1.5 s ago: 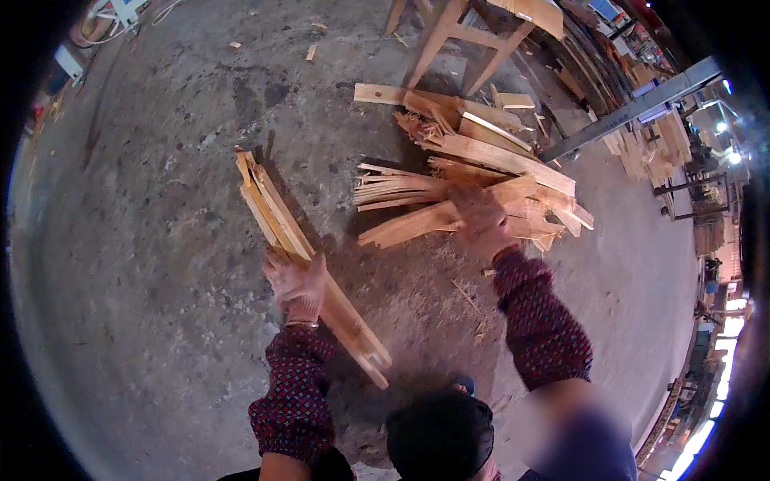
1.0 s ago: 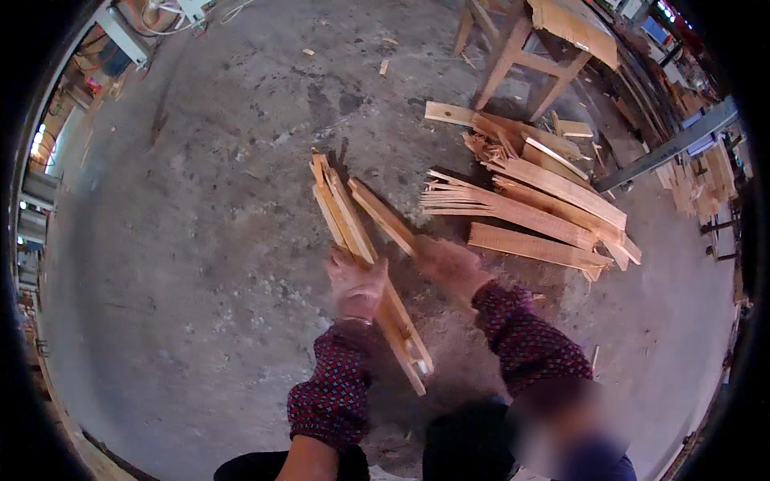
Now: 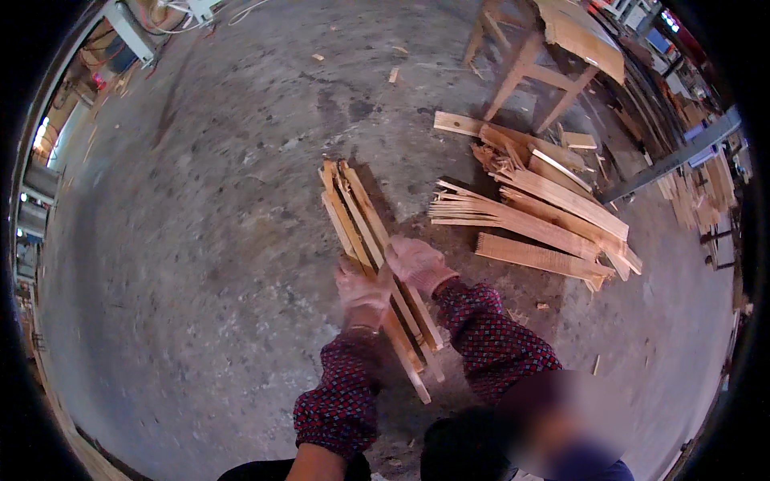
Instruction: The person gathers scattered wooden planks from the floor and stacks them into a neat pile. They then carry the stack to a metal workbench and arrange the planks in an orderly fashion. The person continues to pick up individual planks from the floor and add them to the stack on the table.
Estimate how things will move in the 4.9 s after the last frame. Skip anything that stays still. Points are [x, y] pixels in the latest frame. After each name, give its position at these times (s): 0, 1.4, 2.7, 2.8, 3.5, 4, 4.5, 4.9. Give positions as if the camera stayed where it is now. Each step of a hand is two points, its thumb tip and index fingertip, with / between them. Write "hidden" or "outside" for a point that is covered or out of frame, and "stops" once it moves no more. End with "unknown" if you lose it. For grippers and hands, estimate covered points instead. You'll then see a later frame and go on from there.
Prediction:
bundle of wooden planks: [375, 279] [377, 276] [378, 273] [378, 272] [381, 269] [383, 266] [377, 269] [385, 266]
plank with split, fanned end: [517, 219] [393, 220] hidden hidden hidden hidden hidden hidden
wide saw-marked plank: [544, 259] [544, 259] [550, 304] [549, 305] [413, 251] [408, 257] hidden hidden
pale wide wooden plank: [565, 200] [565, 200] [565, 200] [565, 200] [565, 200] [565, 200] [562, 197] [543, 199]
left hand: [389, 265]/[350, 251] [404, 272]/[352, 253] [400, 271]/[352, 245] [400, 275]/[361, 242] [409, 271]/[357, 245] [413, 276]/[363, 240] [409, 277]/[354, 247] [421, 277]/[365, 243]
right hand: [385, 254]/[391, 253] [383, 221]/[393, 222] [533, 301]/[558, 300] [534, 300]/[550, 301] [409, 247]/[413, 241] [388, 238]/[394, 239] [545, 212]/[559, 181] [537, 207]/[541, 190]

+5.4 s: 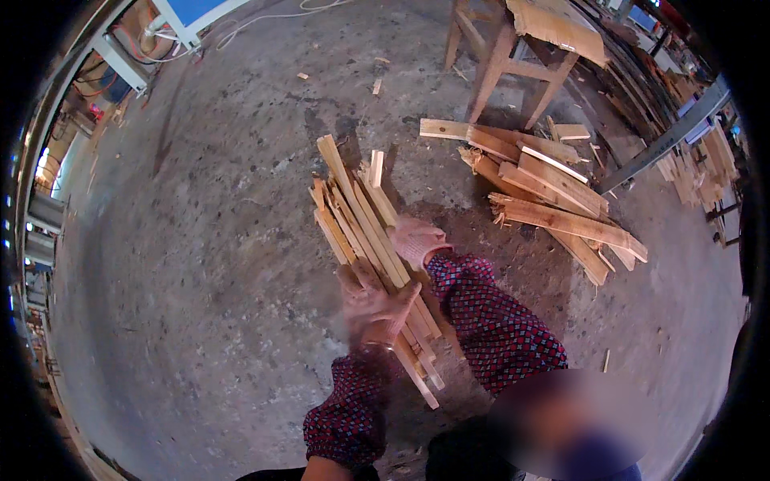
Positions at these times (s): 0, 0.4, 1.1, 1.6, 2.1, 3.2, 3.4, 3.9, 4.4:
pale wide wooden plank: [407, 247] [397, 251] [405, 265] hidden hidden hidden hidden hidden hidden
knotty plank with broken end: [571, 222] [571, 222] [549, 221] [423, 272] [413, 275] hidden hidden hidden hidden
brown rough-ended plank: [529, 204] [529, 204] [529, 204] [529, 204] [529, 204] [434, 268] [440, 278] hidden hidden
left hand: [417, 285]/[362, 255] [411, 281]/[370, 256] [411, 291]/[363, 255] [415, 288]/[367, 253] [430, 309]/[428, 277] [424, 299]/[421, 271] [427, 277]/[427, 249] [428, 271]/[421, 255] [426, 274]/[421, 258]
right hand: [392, 235]/[396, 231] [383, 236]/[387, 236] [542, 236]/[542, 207] [408, 250]/[415, 253] [436, 250]/[435, 241] [425, 292]/[430, 285] [428, 297]/[426, 282] [536, 209]/[560, 182] [528, 240]/[533, 234]

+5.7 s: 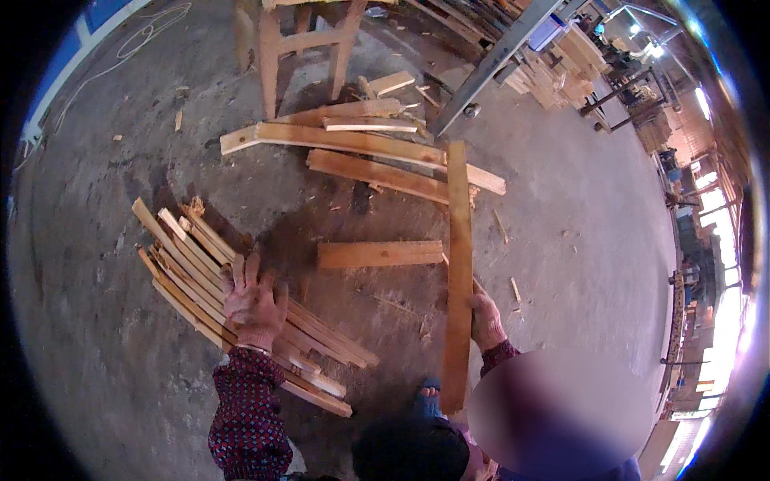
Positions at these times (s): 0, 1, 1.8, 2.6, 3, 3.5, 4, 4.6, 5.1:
very long wooden plank: [458, 277] [333, 264] [296, 286] [295, 293] [309, 311] stops
short wide wooden plank: [380, 254] [380, 254] [380, 254] [380, 254] [378, 252] [380, 240] [382, 233] stops
plank with frayed knotty end: [387, 177] [387, 177] [387, 177] [387, 177] [387, 177] [387, 177] [389, 176] [382, 247] [322, 249]
left hand: [281, 286]/[268, 269] [282, 280]/[269, 264] [283, 283]/[259, 248] [284, 282]/[262, 250] [280, 281]/[259, 253] stops
right hand: [468, 297]/[452, 274] [347, 257]/[330, 261] [349, 320]/[341, 304] [343, 327]/[338, 311] [365, 273]/[367, 244] [386, 251]/[384, 224] [402, 194]/[411, 175] [390, 248]/[371, 235] [332, 271]/[339, 228]

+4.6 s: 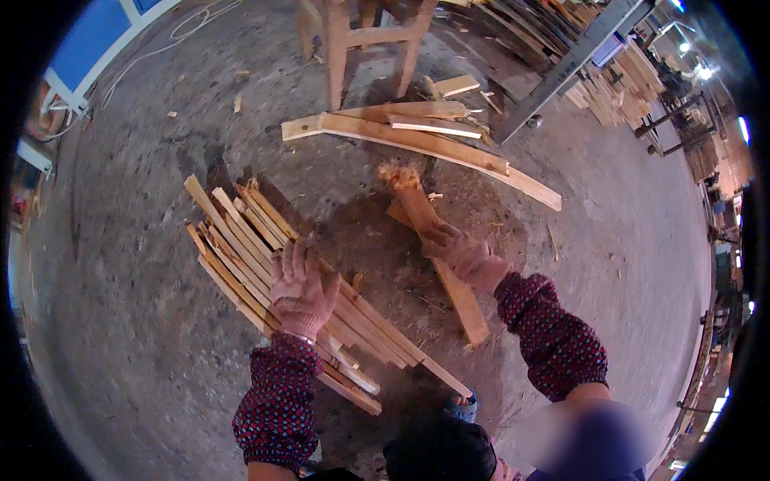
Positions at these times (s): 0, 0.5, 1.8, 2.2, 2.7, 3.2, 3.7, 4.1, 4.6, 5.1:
bundle of wooden planks: [294, 301] [293, 299] [293, 298] [299, 297] [298, 295] [295, 294] [298, 293] [299, 294] [301, 291] [300, 285]
short wide wooden plank: [436, 238] [436, 238] [449, 238] [494, 253] [538, 206] [551, 177] stops
plank with frayed knotty end: [439, 253] [383, 247] [314, 252] [320, 248] [319, 248] hidden hidden hidden hidden hidden
long tan wooden plank: [416, 141] [416, 141] [416, 141] [416, 141] [416, 141] [405, 141] [384, 228] [338, 263] stops
left hand: [333, 275]/[312, 247] [331, 277]/[310, 248] [331, 281]/[324, 255] [330, 284]/[322, 255] [331, 284]/[324, 253] [336, 287]/[331, 257] [338, 287]/[330, 257] [335, 284]/[317, 247] [340, 271]/[325, 242] [344, 274]/[330, 247]
right hand: [443, 253]/[425, 238] [382, 270]/[394, 228] [452, 256]/[454, 236] [516, 257]/[485, 251] [536, 212]/[537, 206] [447, 165]/[453, 139] [418, 268]/[421, 249] [362, 302]/[361, 287] [377, 238]/[378, 225] [388, 160]/[392, 148]

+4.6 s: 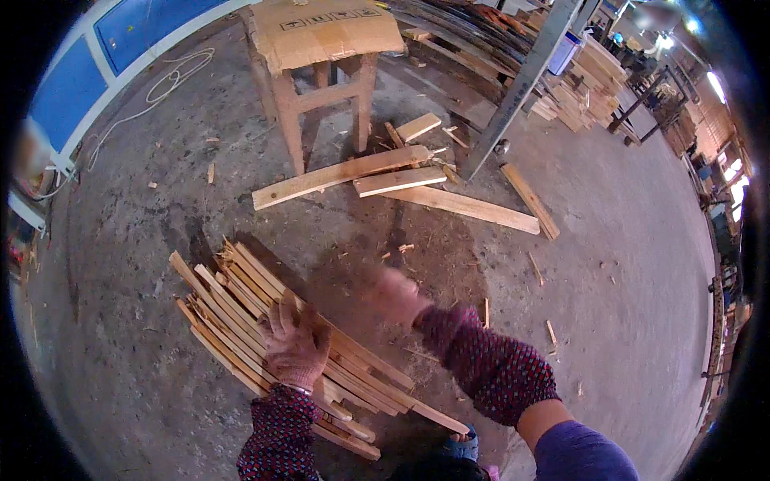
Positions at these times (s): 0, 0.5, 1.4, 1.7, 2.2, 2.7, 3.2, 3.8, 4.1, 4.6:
short pale-edged plank: [401, 182] [395, 181] [405, 230] [530, 194] [538, 198] stops
long pale wooden plank: [463, 206] [463, 206] [463, 206] [463, 206] [453, 213] [374, 270] [326, 277] [319, 313] stops
long plank with dark knot: [342, 173] [342, 173] [342, 173] [342, 173] [342, 173] [342, 173] [342, 173] [342, 173] [345, 173] [379, 225]
right hand: [359, 293]/[360, 280] [364, 213]/[367, 200] [424, 242]/[422, 222] [534, 214]/[542, 198] [455, 222]/[455, 207] [366, 268]/[368, 257] [320, 273]/[324, 268] [321, 287]/[319, 280] [329, 195]/[330, 178] [387, 229]/[375, 214]

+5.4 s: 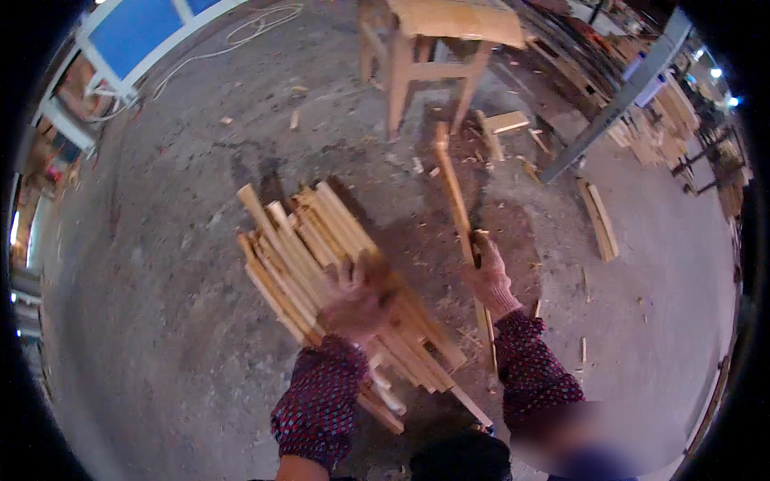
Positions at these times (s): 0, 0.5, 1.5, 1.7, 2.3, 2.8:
bundle of wooden planks: [349, 305] [346, 302] [314, 324] [281, 330] [203, 219] [719, 307]
long plank with dark knot: [470, 250] [393, 250] hidden hidden hidden hidden
left hand: [388, 298]/[377, 266] [319, 314]/[292, 295] [256, 344]/[271, 331] [218, 347]/[237, 325] [226, 385]/[220, 326] [664, 387]/[666, 335]
right hand: [456, 264]/[466, 235] [398, 272]/[398, 257] [352, 268]/[347, 257] [317, 237]/[316, 226] unknown

